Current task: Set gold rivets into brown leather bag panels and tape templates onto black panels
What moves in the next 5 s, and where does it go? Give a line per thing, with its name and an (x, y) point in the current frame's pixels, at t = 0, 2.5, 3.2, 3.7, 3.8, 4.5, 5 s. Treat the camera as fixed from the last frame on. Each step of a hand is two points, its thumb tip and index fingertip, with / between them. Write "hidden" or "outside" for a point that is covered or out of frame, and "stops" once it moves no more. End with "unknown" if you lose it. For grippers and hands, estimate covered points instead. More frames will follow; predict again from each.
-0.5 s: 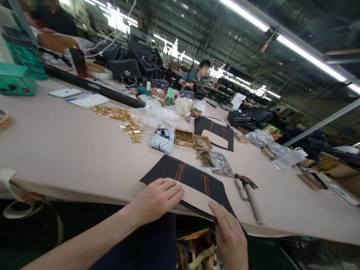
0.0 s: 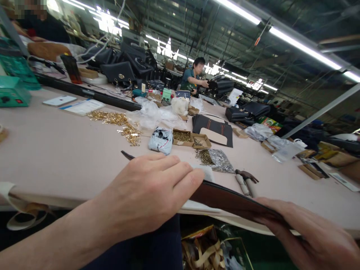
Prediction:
brown leather bag panel with black backing: (217, 197) (176, 213) (171, 213) (175, 209) (174, 212) (174, 213) (176, 215)
flat metal punch tool: hidden hidden (205, 178) (203, 179) (204, 179) (210, 181) (210, 185)
left hand: (190, 185)/(195, 184) (185, 179)/(180, 183) (184, 179)/(180, 183) (184, 181)/(187, 180) (184, 181)/(188, 179) (186, 187)/(190, 182) (190, 182)/(191, 179)

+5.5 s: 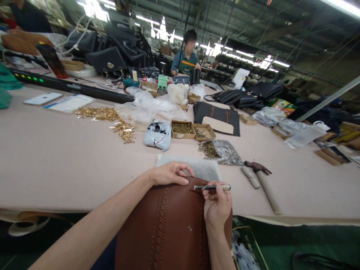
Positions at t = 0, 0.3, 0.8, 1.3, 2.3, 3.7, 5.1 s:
brown leather bag panel with black backing: (175, 227) (175, 226) (174, 225) (171, 223) (173, 217) (172, 222) (188, 200)
flat metal punch tool: (212, 187) (209, 187) (206, 187) (203, 187) (193, 189) (184, 181) (181, 181)
left hand: (191, 184)/(193, 178) (190, 184)/(193, 178) (190, 184)/(193, 178) (190, 181)/(192, 179) (184, 183)/(187, 180) (177, 190)/(181, 191) (182, 185)/(185, 186)
right hand: (218, 185)/(215, 187) (216, 186)/(213, 187) (212, 185)/(209, 186) (208, 185)/(206, 187) (191, 189)/(191, 190) (180, 184)/(179, 185) (268, 184)/(265, 184)

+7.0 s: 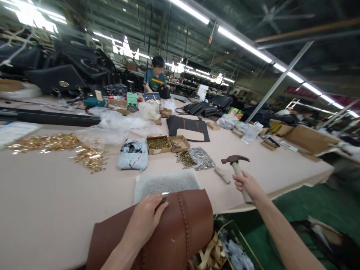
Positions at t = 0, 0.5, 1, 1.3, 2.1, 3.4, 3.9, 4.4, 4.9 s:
brown leather bag panel with black backing: (157, 236) (174, 215) (175, 213) (175, 212) (159, 243) hidden hidden (119, 228) (155, 242)
flat metal punch tool: (164, 198) (162, 197) (162, 197) (163, 196) (167, 198) hidden hidden hidden (210, 182)
claw hammer: (240, 176) (236, 179) (231, 175) stops
small gold pronged ornament: hidden hidden hidden hidden hidden hidden (92, 171) (101, 150) (164, 194)
right hand: (231, 176)/(236, 173) (233, 179)/(235, 180) (222, 176)/(224, 170) (226, 174)/(228, 171) (167, 205)/(164, 197) (99, 180)/(95, 175) (98, 172)/(95, 176) (104, 154)/(104, 157) (168, 194)/(167, 198)

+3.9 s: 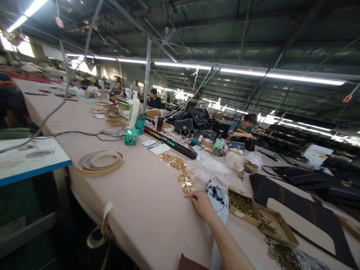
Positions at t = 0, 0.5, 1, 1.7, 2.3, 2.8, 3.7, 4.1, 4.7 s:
small gold pronged ornament: (191, 196) (214, 189) outside outside outside outside outside outside outside
right hand: (193, 199)/(191, 201) (215, 194)/(213, 196) outside outside outside outside outside outside outside

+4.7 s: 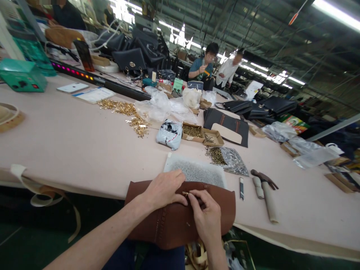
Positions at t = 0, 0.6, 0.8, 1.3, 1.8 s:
brown leather bag panel with black backing: (180, 214) (179, 219) (179, 218) (172, 207) (97, 139)
left hand: (187, 204)/(180, 186) (189, 203)/(180, 186) (189, 198)/(180, 187) (189, 202)/(182, 188) (118, 147)/(123, 149)
right hand: (191, 194)/(189, 195) (193, 190)/(195, 180) (193, 191)/(193, 179) (186, 202)/(186, 196) (130, 158)/(132, 153)

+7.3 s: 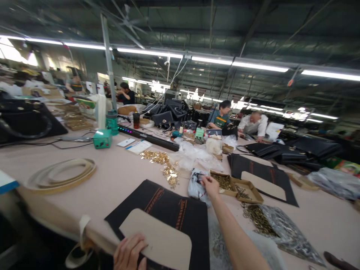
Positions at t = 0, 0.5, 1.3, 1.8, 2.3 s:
small metal backing plate: (201, 180) (159, 231) (151, 248) stops
right hand: (203, 172)/(203, 176) (162, 226)/(164, 227) (157, 246)/(154, 250) (156, 247)/(151, 250) (154, 245)/(154, 249)

